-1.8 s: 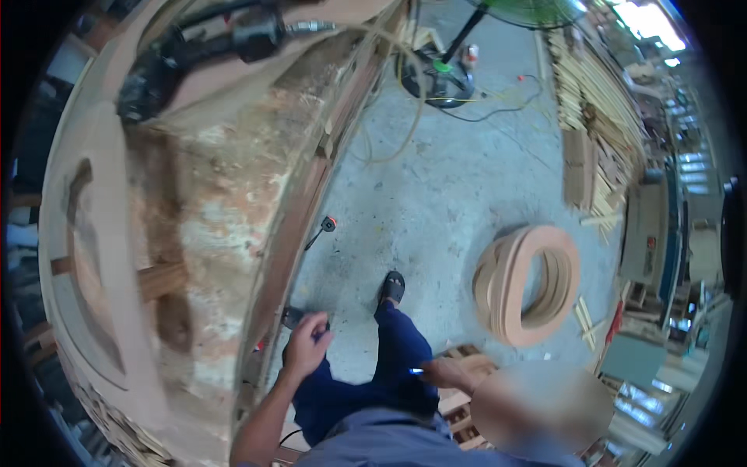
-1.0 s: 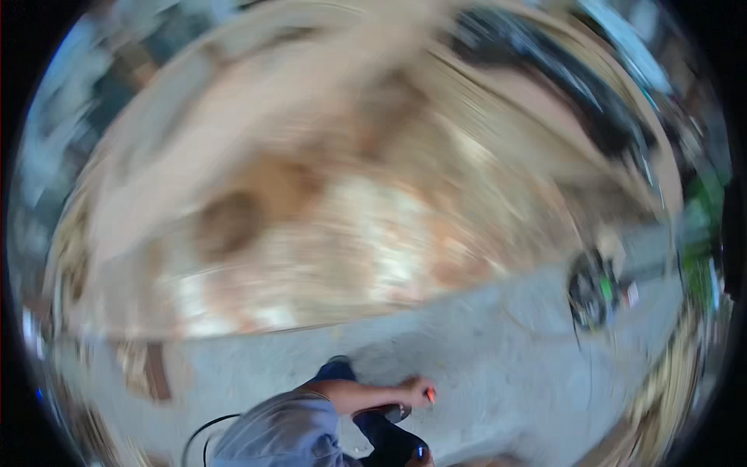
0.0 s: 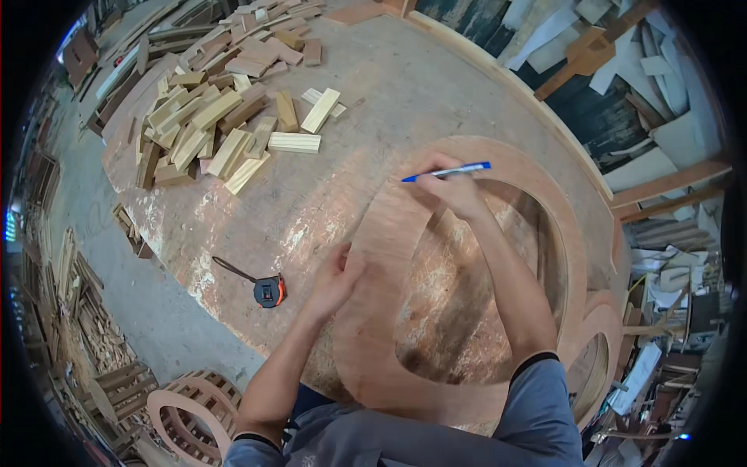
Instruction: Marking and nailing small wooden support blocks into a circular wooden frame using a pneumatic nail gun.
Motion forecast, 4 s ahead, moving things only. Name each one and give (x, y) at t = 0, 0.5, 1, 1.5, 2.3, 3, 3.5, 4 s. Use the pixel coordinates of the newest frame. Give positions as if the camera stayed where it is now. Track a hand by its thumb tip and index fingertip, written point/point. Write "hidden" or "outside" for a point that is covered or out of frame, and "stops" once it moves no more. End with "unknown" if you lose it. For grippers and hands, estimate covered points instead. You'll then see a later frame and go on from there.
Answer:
blue marker pen: (447, 172) (426, 166) (432, 167) (495, 398) (509, 374) (455, 389) (424, 413) (391, 435)
large plywood ring frame: (465, 280) (461, 271) (457, 272) (465, 283) (433, 272) (466, 251) stops
left hand: (361, 266)/(350, 246) (374, 262)/(368, 253) (367, 265)/(362, 254) (263, 290)/(265, 278) (317, 324)/(329, 314) (267, 234)/(266, 225) (225, 172)/(221, 164) (312, 352)/(326, 345)
right hand: (422, 183)/(422, 182) (401, 178)/(405, 178) (411, 177)/(409, 177) (484, 389)/(489, 377) (499, 377)/(499, 371) (433, 398)/(456, 381) (368, 456)/(369, 455) (384, 431)/(383, 430)

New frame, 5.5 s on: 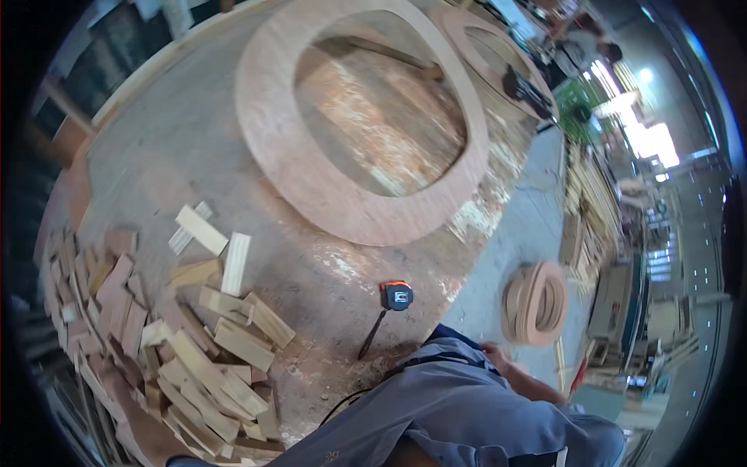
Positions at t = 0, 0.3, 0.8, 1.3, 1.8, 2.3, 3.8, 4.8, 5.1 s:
large plywood ring frame: (368, 111) (368, 111) (364, 124) (392, 111) (401, 127) (404, 133) (406, 130) (394, 135) (396, 140)
black pneumatic nail gun: (525, 91) (525, 91) (525, 91) (525, 91) (525, 91) (525, 91) (516, 86) (521, 177) (516, 183)
small plywood block: hidden (69, 360) (452, 276) (458, 240) (473, 226) (483, 229) hidden (489, 246) (486, 249)
left hand: (107, 357)/(103, 355) (73, 354)/(68, 360) (419, 289)/(411, 275) (425, 251)/(415, 242) (432, 231)/(424, 221) (434, 225)/(428, 216) (414, 228)/(404, 231) (437, 209)/(429, 205) (436, 207)/(429, 203)
right hand: (481, 349)/(479, 346) (473, 336)/(474, 335) (433, 218)/(420, 185) (466, 196)/(441, 159) (469, 201)/(449, 178) (467, 202)/(450, 182) (532, 98)/(534, 82) (537, 191)/(524, 182) (532, 196)/(519, 188)

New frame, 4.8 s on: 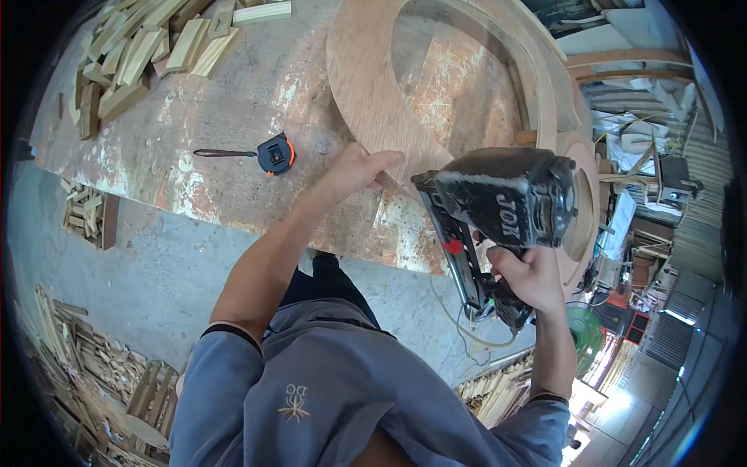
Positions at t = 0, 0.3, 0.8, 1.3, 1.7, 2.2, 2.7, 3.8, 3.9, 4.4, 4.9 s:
large plywood ring frame: (449, 82) (445, 86) (443, 84) (450, 77) (447, 97) (427, 61) stops
black pneumatic nail gun: (496, 216) (487, 211) (483, 203) (493, 203) (488, 282) (510, 252) (430, 243) (422, 230) (431, 232) (479, 249) (485, 247)
small plywood block: (388, 181) (382, 178) (381, 175) (370, 173) stops
small plywood block: hidden hidden hidden hidden hidden hidden hidden (195, 113) (256, 129) (403, 190) (406, 172)
left hand: (399, 157)/(399, 158) (400, 155)/(400, 158) (394, 144)/(398, 152) (361, 107)/(375, 125) (345, 82)/(346, 77) (339, 158)/(337, 155) (123, 99)/(121, 95) (189, 110)/(193, 96) (247, 135)/(248, 118) (397, 199)/(400, 185) (410, 169)/(409, 165)
right hand: (493, 254)/(493, 228) (484, 248)/(482, 224) (485, 243)/(480, 228) (484, 242)/(486, 228) (486, 300)/(487, 301) (499, 262)/(504, 261) (425, 262)/(446, 236) (407, 250)/(431, 229) (413, 252)/(433, 229) (471, 270)/(477, 268) (475, 264)/(482, 260)

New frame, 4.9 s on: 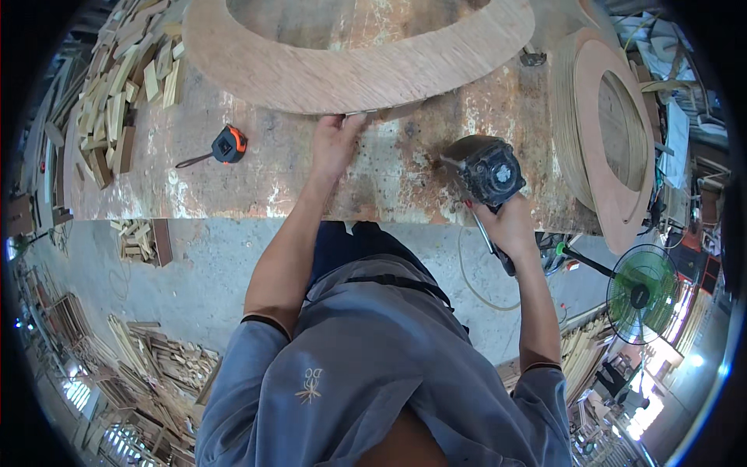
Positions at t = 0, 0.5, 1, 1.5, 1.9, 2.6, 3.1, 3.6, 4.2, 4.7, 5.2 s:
large plywood ring frame: (356, 18) (356, 18) (356, 18) (356, 18) (347, 23) (357, 9) outside stops
black pneumatic nail gun: (487, 181) (515, 147) (454, 77) (449, 65) (431, 64) (466, 66) (504, 185) (447, 198) (438, 205) (402, 179) (387, 166)
small plywood block: (354, 117) (368, 108) (379, 113) (387, 113) (396, 109) stops
left hand: (360, 113)/(362, 108) (368, 110)/(369, 102) (369, 111)/(370, 106) (370, 112)/(370, 101) (323, 91)/(349, 93) (311, 81)/(332, 75) (379, 121)/(394, 128) (140, 141)/(129, 145) (138, 132)/(122, 134) (91, 145)/(87, 147) (86, 165)/(82, 174)
right hand: (478, 205)/(490, 197) (512, 178)/(520, 173) (468, 106)/(489, 102) (458, 100)/(483, 94) (446, 103)/(475, 98) (476, 107)/(505, 115) (502, 207)/(524, 203) (437, 219)/(452, 201) (432, 234)/(448, 218) (398, 221)/(409, 200) (380, 208)/(397, 193)

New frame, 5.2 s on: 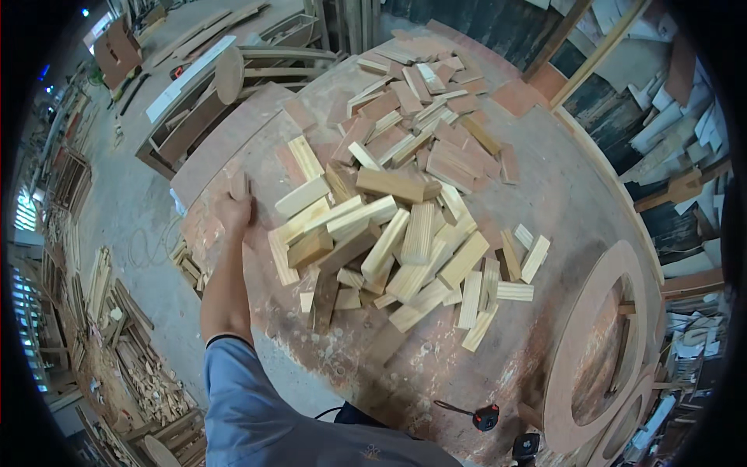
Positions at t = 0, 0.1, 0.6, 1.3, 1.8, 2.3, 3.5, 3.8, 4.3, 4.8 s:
black pneumatic nail gun: (526, 447) (527, 444) (519, 446) (505, 452) (507, 460) outside outside outside outside outside
small plywood block: hidden hidden hidden (339, 81) (489, 268) (506, 424) (540, 438) stops
small plywood block: hidden hidden hidden hidden (478, 289) (497, 303) stops
flat reddish plywood piece: (238, 184) (249, 154) hidden hidden (507, 275) (490, 267) stops
left hand: (247, 196)/(231, 193) (262, 167)/(250, 161) (375, 128)/(349, 89) (345, 101)/(343, 76) (472, 277)/(497, 242) (508, 422)/(509, 412) (537, 442)/(541, 434) (544, 433)/(544, 427) (550, 431)/(550, 423) (550, 434)/(551, 426)
right hand: outside/(523, 461) (513, 465)/(523, 458) (501, 461)/(511, 459) (492, 461)/(498, 464) outside outside outside outside outside outside

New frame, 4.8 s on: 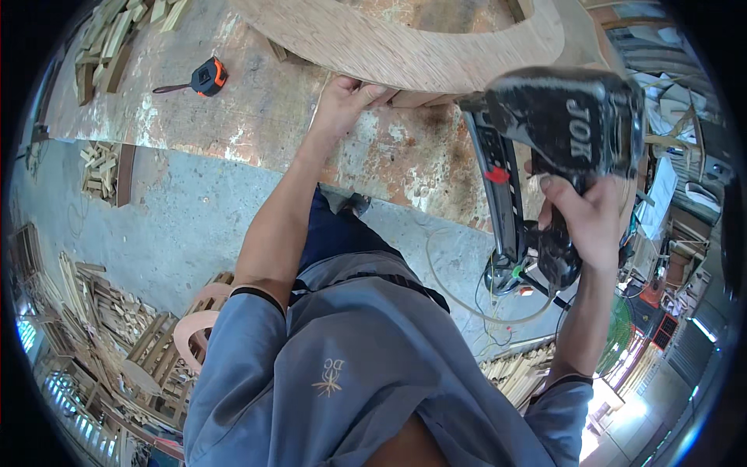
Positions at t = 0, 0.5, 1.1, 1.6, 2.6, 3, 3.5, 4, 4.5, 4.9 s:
large plywood ring frame: (403, 14) (403, 14) (403, 14) (403, 14) outside outside stops
black pneumatic nail gun: (549, 152) (506, 78) (491, 69) (488, 53) (488, 73) (493, 71) (480, 68) (482, 79) (478, 74) (478, 68)
small plywood block: (376, 93) (377, 94) (390, 95) (391, 97) (369, 90) stops
small plywood block: outside outside outside outside outside outside outside (307, 91) (334, 80) (335, 81)
left hand: (381, 86)/(384, 78) (384, 88)/(387, 80) (386, 92)/(387, 80) (381, 91)/(384, 83) (340, 68)/(356, 77) (176, 16)/(175, 11) outside (299, 98)/(308, 80) (333, 78)/(340, 69) (340, 75)/(348, 65)
right hand: (542, 179)/(542, 183) (510, 113)/(515, 107) (494, 105)/(509, 105) (491, 91)/(505, 92) (499, 102)/(513, 117) (501, 99)/(497, 97) (474, 92)/(482, 106) (473, 114)/(488, 141) (471, 105)/(481, 114) (473, 97)/(489, 108)

